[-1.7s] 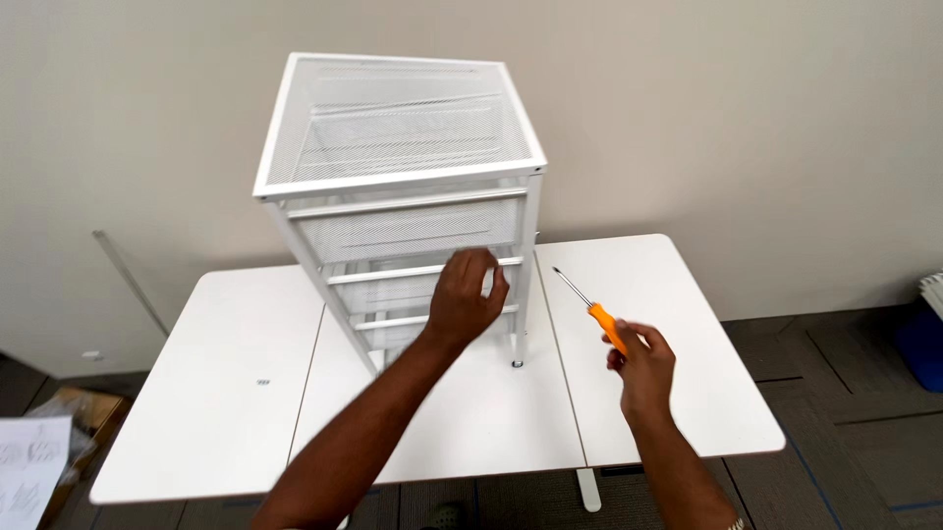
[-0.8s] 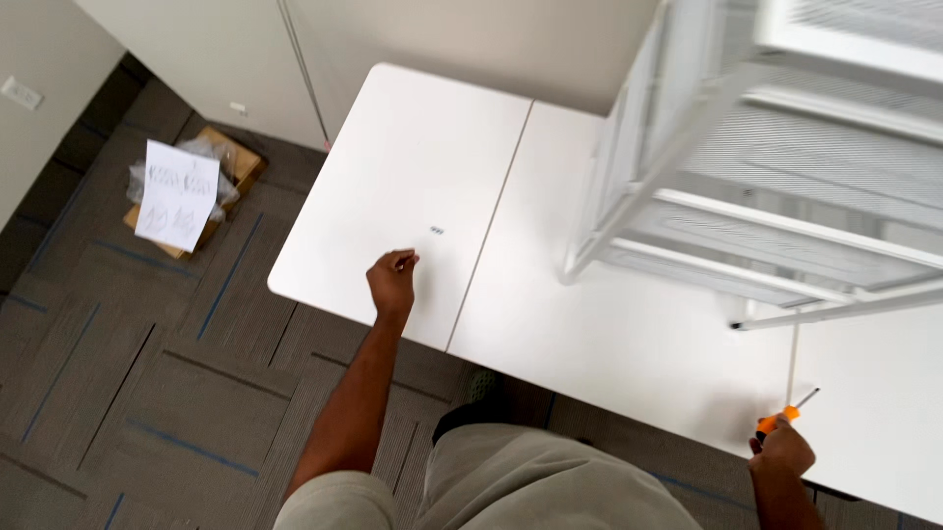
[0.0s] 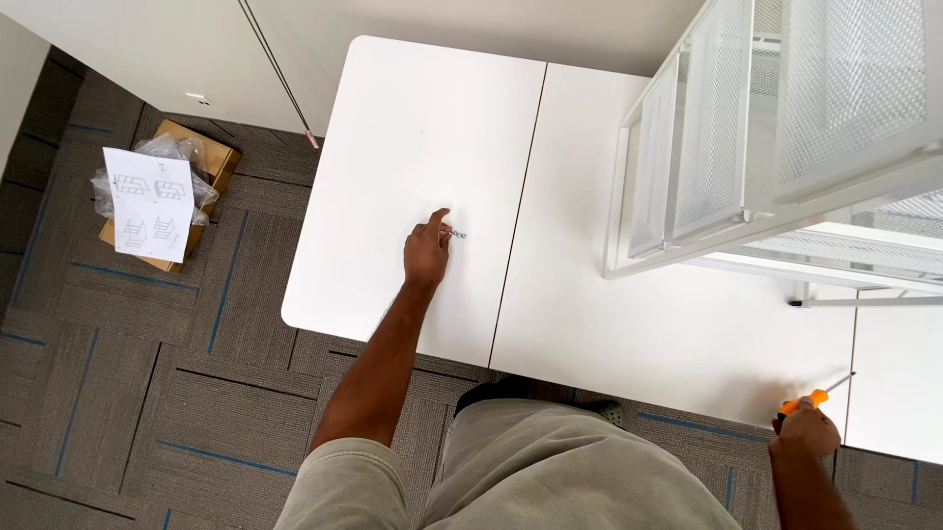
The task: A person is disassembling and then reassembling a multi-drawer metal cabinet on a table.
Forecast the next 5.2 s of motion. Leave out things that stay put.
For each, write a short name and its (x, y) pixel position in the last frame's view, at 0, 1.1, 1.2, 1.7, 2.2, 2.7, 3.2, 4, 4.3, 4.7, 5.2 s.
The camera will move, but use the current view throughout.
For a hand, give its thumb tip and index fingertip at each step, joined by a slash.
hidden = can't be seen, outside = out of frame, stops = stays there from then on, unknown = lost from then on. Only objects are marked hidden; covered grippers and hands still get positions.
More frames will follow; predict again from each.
orange-handled screwdriver: (813, 399) (887, 358) (892, 359) (908, 366) stops
white mesh top panel: outside outside outside outside outside hidden hidden (418, 175) (423, 166) (412, 128) (411, 121)
left hand: (442, 238)/(449, 214) (704, 19)/(697, 22) outside outside outside unknown
right hand: (806, 397)/(804, 405) (853, 360)/(874, 367) (878, 354)/(893, 363) outside outside unknown

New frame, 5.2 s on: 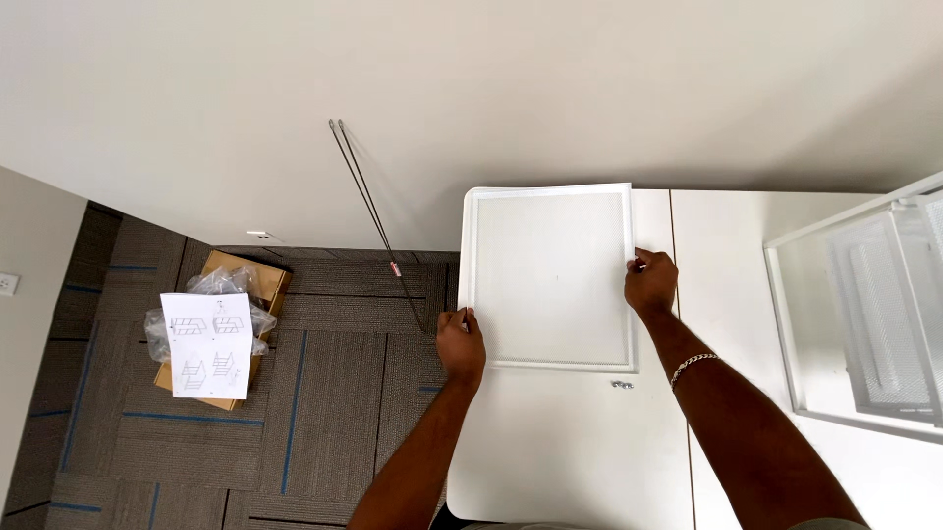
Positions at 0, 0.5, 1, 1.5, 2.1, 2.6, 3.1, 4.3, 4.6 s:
white metal cabinet frame: (877, 309) (877, 309) (877, 309) (877, 309) (877, 309) (877, 309) outside outside outside
left hand: (468, 313)/(468, 313) (471, 306)/(461, 305) (627, 334)/(612, 313) outside outside outside outside outside outside
right hand: (635, 263)/(637, 251) (649, 286)/(654, 267) (834, 469)/(823, 457) outside outside outside outside outside outside

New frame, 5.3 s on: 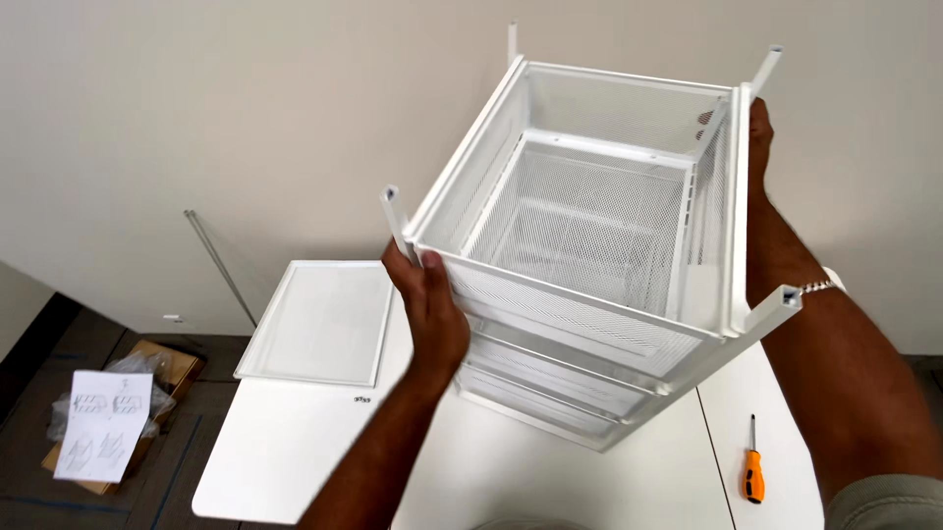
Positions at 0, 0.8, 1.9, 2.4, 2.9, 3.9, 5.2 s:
white mesh drawer: (589, 213) (593, 218) (615, 488) outside outside (323, 304) (318, 300)
white mesh drawer: (553, 375) (585, 270) stops
white mesh drawer: (538, 409) (582, 328) stops
white metal cabinet frame: (575, 287) (581, 292) (574, 259) stops
left hand: (424, 257)/(409, 229) (505, 308)/(431, 290) outside outside outside (260, 323)/(263, 294) (243, 317)/(235, 296)
right hand: (726, 120)/(728, 118) (714, 106)/(691, 104) (822, 477)/(763, 455) outside outside/(428, 513) (385, 334)/(399, 314) (397, 340)/(404, 342)

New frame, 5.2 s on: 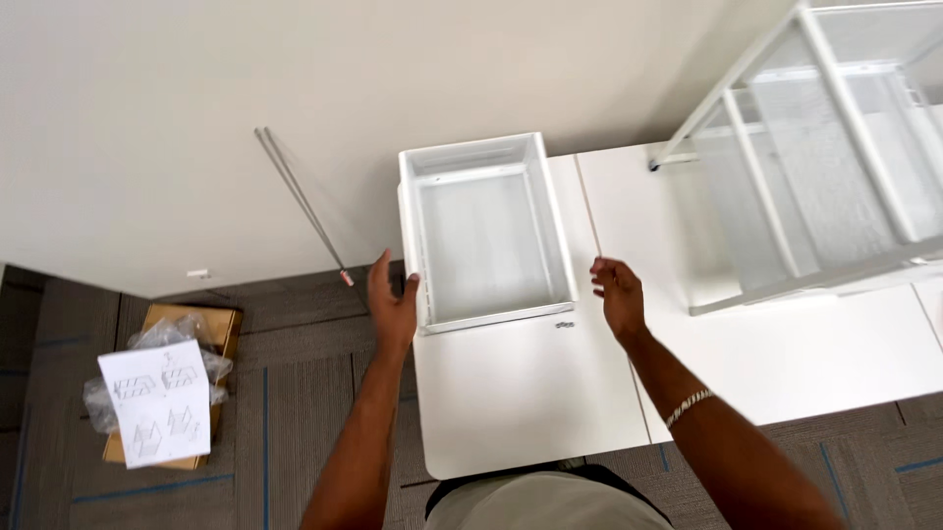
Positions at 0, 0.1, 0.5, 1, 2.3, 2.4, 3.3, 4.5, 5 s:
white mesh drawer: (862, 155) (862, 155) (862, 155) (862, 155) (927, 285) outside (627, 514) (491, 215) (489, 214)
left hand: (413, 272)/(386, 248) (421, 284)/(397, 259) (582, 338)/(578, 321) (864, 318)/(757, 301) (924, 447)/(825, 397) outside/(852, 443) outside (401, 310)/(366, 296) (407, 286)/(377, 275)
right hand: (598, 265)/(594, 264) (622, 289)/(617, 286) (786, 377)/(771, 369) outside outside outside (773, 515)/(718, 472) (604, 238)/(596, 177) (591, 234)/(586, 178)

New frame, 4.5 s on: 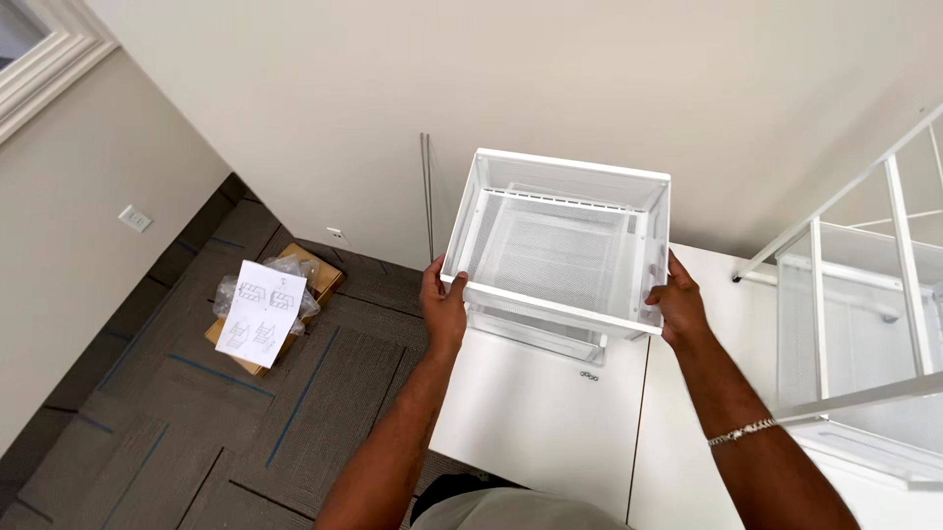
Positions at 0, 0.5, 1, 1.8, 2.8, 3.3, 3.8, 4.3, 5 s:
white mesh drawer: (869, 331) (869, 331) (869, 331) (869, 331) (932, 359) (934, 463) outside outside (576, 315)
left hand: (461, 275)/(442, 256) (474, 270)/(457, 254) (494, 287)/(471, 260) (759, 495)/(749, 485) (857, 402)/(794, 405) outside/(787, 521) outside outside (462, 409)/(455, 328)
right hand: (650, 301)/(664, 251) (643, 299)/(658, 253) (670, 324)/(687, 313) outside outside outside outside outside (649, 454)/(698, 393)

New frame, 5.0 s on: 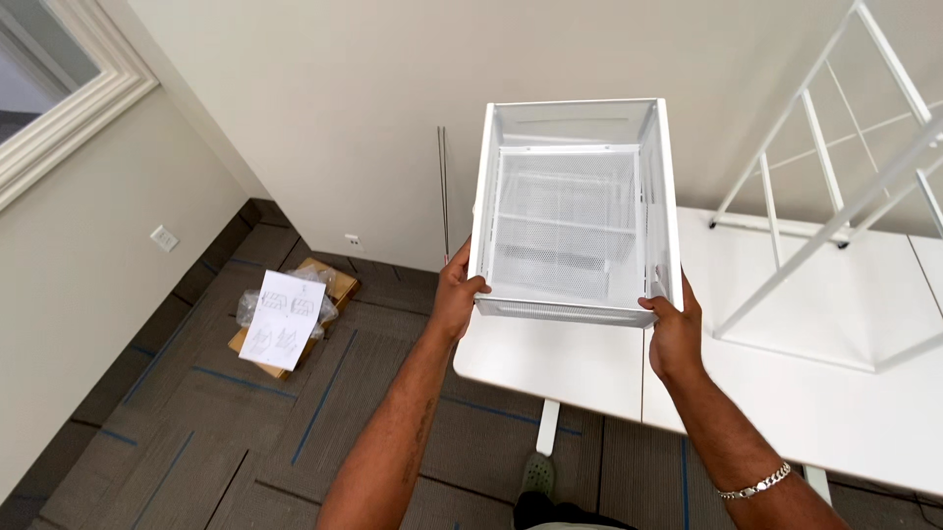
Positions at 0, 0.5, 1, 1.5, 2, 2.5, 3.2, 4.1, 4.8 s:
white mesh drawer: (572, 211) (571, 158) stops
white metal cabinet frame: (840, 213) (840, 213) (840, 213) (840, 213) (840, 213) (840, 213) (866, 214) outside (878, 242)
left hand: (490, 290)/(479, 229) (498, 199)/(496, 155) (502, 192)/(494, 161) (550, 231)/(546, 199) (662, 373)/(675, 362) (704, 317)/(714, 318) (723, 211)/(735, 222) (882, 186)/(902, 211) outside/(929, 293)
right hand: (637, 302)/(668, 254) (614, 216)/(642, 182) (616, 197)/(648, 179) (666, 342)/(692, 349) (812, 511)/(792, 496) outside outside outside outside

